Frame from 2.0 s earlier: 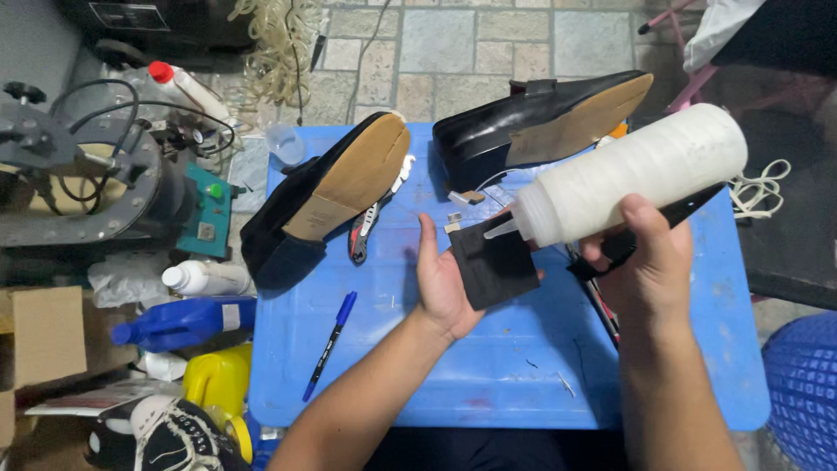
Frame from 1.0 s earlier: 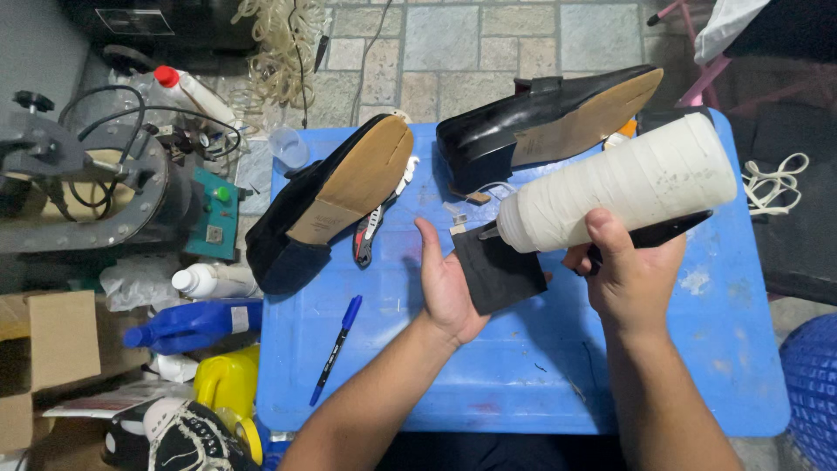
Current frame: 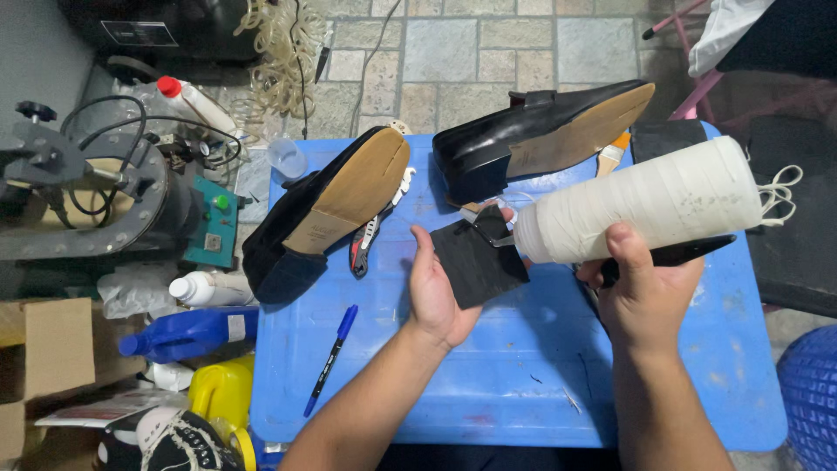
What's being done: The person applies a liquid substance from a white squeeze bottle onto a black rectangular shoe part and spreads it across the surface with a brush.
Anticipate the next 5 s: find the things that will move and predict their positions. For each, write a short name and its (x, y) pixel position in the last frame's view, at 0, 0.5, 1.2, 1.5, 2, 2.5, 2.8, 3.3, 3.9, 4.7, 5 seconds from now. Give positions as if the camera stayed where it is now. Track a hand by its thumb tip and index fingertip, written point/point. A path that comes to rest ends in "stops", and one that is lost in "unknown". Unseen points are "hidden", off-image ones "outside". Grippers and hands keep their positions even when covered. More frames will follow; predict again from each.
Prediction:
black rectangular rubber heel piece: (479, 258) (469, 249) (494, 268) (492, 267) (494, 269) (495, 264) (498, 267) (496, 269) (491, 264) (506, 273) (504, 271)
white squeeze bottle: (638, 204) (628, 213) (615, 216) (624, 212) (621, 218) (621, 218) (701, 188) (741, 188) (748, 192) stops
black flat brush: (664, 255) (657, 263) (641, 265) (649, 262) (647, 264) (616, 274) (654, 255) (680, 253) (614, 229) (587, 225) (593, 228)
left hand: (410, 221)/(490, 202) (397, 222)/(476, 197) (408, 230)/(510, 216) (405, 227)/(511, 218) (407, 227)/(514, 224) (411, 222)/(516, 219) (416, 224)/(519, 221) (451, 235)/(517, 221) (445, 231)/(509, 216) (467, 229)/(535, 241) (463, 226)/(533, 239)
right hand: (617, 231)/(616, 212) (610, 244)/(613, 219) (593, 240)/(596, 221) (601, 236)/(604, 220) (598, 241)/(603, 224) (683, 208)/(618, 201) (743, 192)/(676, 170) (764, 197)/(664, 181) (639, 211)/(608, 198) (565, 233)/(582, 209) (571, 235)/(590, 213)

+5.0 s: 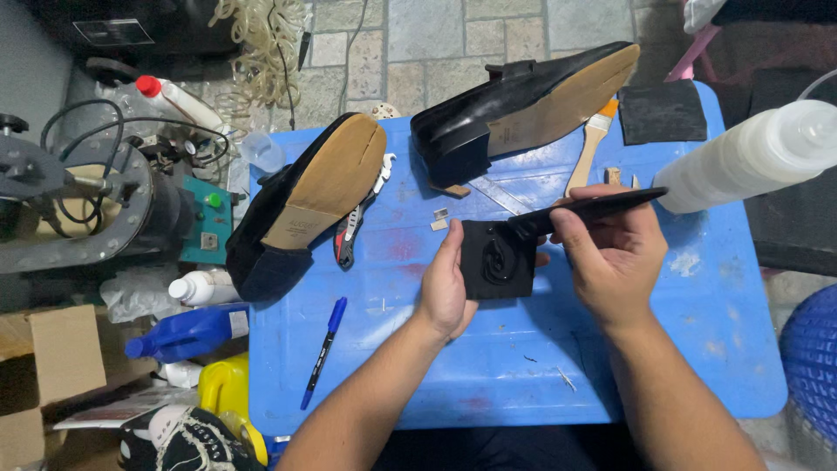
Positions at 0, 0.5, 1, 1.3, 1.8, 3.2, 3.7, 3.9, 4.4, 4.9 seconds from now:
black rectangular rubber heel piece: (497, 259) (487, 251) (480, 245) (482, 246) (483, 242) (472, 228) (461, 223) (458, 221) (453, 219) (449, 218)
black flat brush: (586, 209) (607, 211) (584, 211) (584, 204) (600, 204) (571, 214) (562, 222) (578, 223) (557, 231) (585, 230)
left hand: (453, 216)/(526, 224) (436, 216)/(508, 216) (426, 217)/(486, 203) (428, 218)/(491, 203) (424, 218)/(483, 193) (406, 219)/(449, 179) (398, 218)/(439, 175) (394, 219)/(434, 174) (388, 220)/(426, 175) (385, 220)/(421, 175)
right hand: (564, 219)/(582, 194) (585, 210)/(608, 198) (564, 205)/(587, 196) (570, 198)/(589, 192) (585, 198)/(607, 187) (555, 211)/(577, 198) (545, 219)/(561, 207) (563, 215)/(587, 207) (544, 227)/(561, 220) (564, 217)/(584, 214)

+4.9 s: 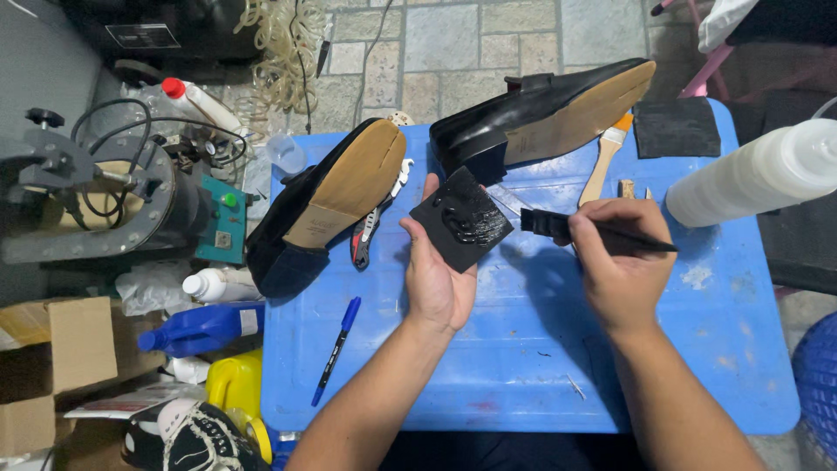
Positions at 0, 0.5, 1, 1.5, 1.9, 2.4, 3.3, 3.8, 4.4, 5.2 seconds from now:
black rectangular rubber heel piece: (462, 218) (453, 217) (476, 215) (499, 255) (502, 237) (494, 240) (504, 248) (504, 245) (486, 220) (489, 224)
black flat brush: (596, 233) (599, 247) (551, 262) (590, 249) (601, 235) (606, 213) (602, 202) (626, 201) (578, 222) (602, 210)
left hand: (399, 219)/(434, 176) (391, 221)/(424, 173) (413, 232)/(437, 181) (405, 217)/(515, 219) (411, 221)/(506, 213) (415, 217)/(498, 208) (430, 218)/(509, 210) (423, 218)/(508, 210) (403, 223)/(476, 185) (417, 224)/(480, 191)
right hand: (576, 220)/(596, 217) (574, 230)/(575, 233) (500, 268)/(500, 260) (552, 263)/(545, 262) (559, 243)/(552, 236) (589, 219)/(603, 201) (581, 206)/(594, 200) (601, 204)/(612, 192) (554, 226)/(571, 231) (577, 210)/(590, 208)

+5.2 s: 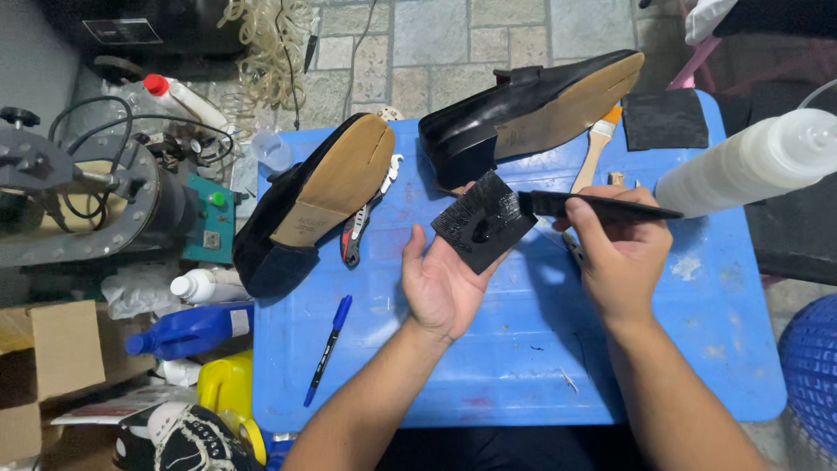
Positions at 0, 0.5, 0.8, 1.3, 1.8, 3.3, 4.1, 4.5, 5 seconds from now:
black rectangular rubber heel piece: (484, 221) (473, 214) (472, 215) (467, 214) (462, 204) (510, 248) (513, 253) (512, 251) (502, 237)
black flat brush: (598, 208) (605, 214) (603, 211) (601, 213) (555, 250) (598, 207) (597, 205) (614, 196) (589, 211)
left hand: (412, 221)/(475, 188) (406, 226)/(461, 179) (408, 226)/(459, 179) (391, 227)/(450, 176) (405, 222)/(442, 184) (447, 231)/(505, 214) (449, 225)/(509, 215) (457, 229)/(511, 217) (438, 227)/(493, 203)
right hand: (572, 207)/(585, 206) (583, 209)/(600, 220) (580, 206)/(594, 214) (592, 210)/(607, 216) (561, 242)/(559, 253) (572, 212)/(579, 199) (575, 205)/(581, 194) (587, 192)/(597, 182) (565, 218)/(570, 204)

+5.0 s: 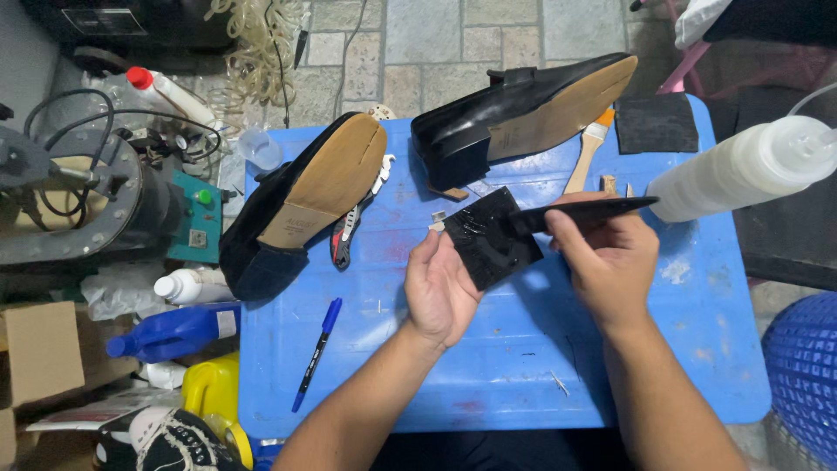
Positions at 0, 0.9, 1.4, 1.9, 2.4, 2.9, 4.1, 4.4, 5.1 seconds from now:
black rectangular rubber heel piece: (493, 238) (498, 239) (481, 224) (482, 227) (472, 221) (465, 219) (459, 216) (456, 215) (462, 220)
black flat brush: (579, 212) (600, 202) (567, 221) (596, 209) (565, 229) (578, 218) (584, 224) (583, 225) (569, 230)
left hand: (429, 229)/(484, 205) (437, 228)/(488, 206) (415, 234)/(469, 192) (422, 231)/(475, 193) (408, 235)/(461, 190) (403, 236)/(456, 187) (395, 240)/(448, 179) (394, 240)/(445, 180) (397, 232)/(456, 184)
right hand: (556, 219)/(561, 206) (578, 203)/(583, 191) (540, 227)/(545, 220) (570, 208)/(580, 200) (536, 230)/(549, 237) (552, 218)/(561, 223) (556, 221)/(573, 232) (553, 223)/(568, 232) (555, 239)/(558, 230)

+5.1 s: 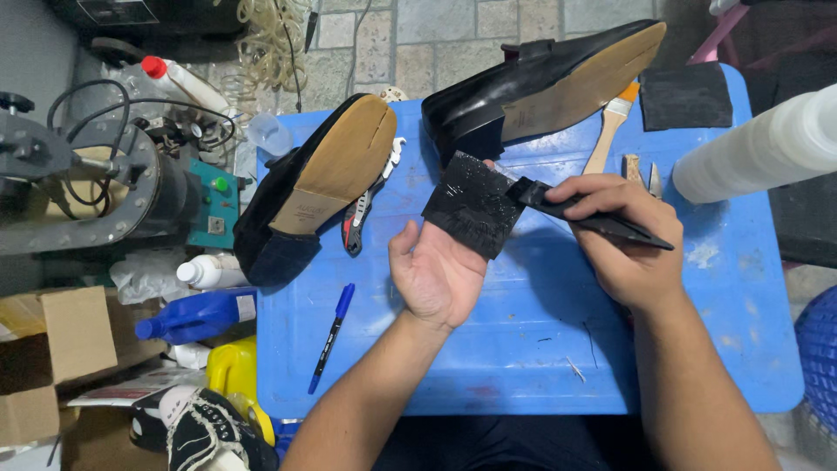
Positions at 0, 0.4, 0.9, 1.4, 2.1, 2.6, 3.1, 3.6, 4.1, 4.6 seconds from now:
black rectangular rubber heel piece: (475, 205) (474, 205) (484, 208) (499, 214) (486, 205) (518, 211) (507, 213) (518, 220) (507, 229) (508, 235)
white squeeze bottle: (760, 149) (760, 149) (760, 149) (760, 149) (760, 149) (760, 149) (760, 149) (760, 149) (731, 140) (669, 148)
black flat brush: (588, 215) (620, 211) (602, 220) (576, 249) (596, 239) (638, 221) (737, 218) (703, 216) (687, 221) (670, 222)
left hand: (408, 219)/(469, 168) (409, 219)/(468, 167) (419, 218)/(479, 174) (428, 208)/(494, 185) (402, 206)/(478, 166) (440, 218)/(484, 186) (437, 211)/(498, 182) (438, 224)/(521, 185) (436, 213)/(512, 193) (434, 210)/(513, 193)
right hand: (574, 224)/(577, 215) (601, 233)/(613, 215) (581, 228)/(592, 214) (567, 256)/(555, 237) (603, 244)/(591, 238) (647, 226)/(627, 218) (735, 228)/(733, 226) (818, 181)/(690, 144) (783, 164)/(699, 154) (652, 183)/(689, 149)

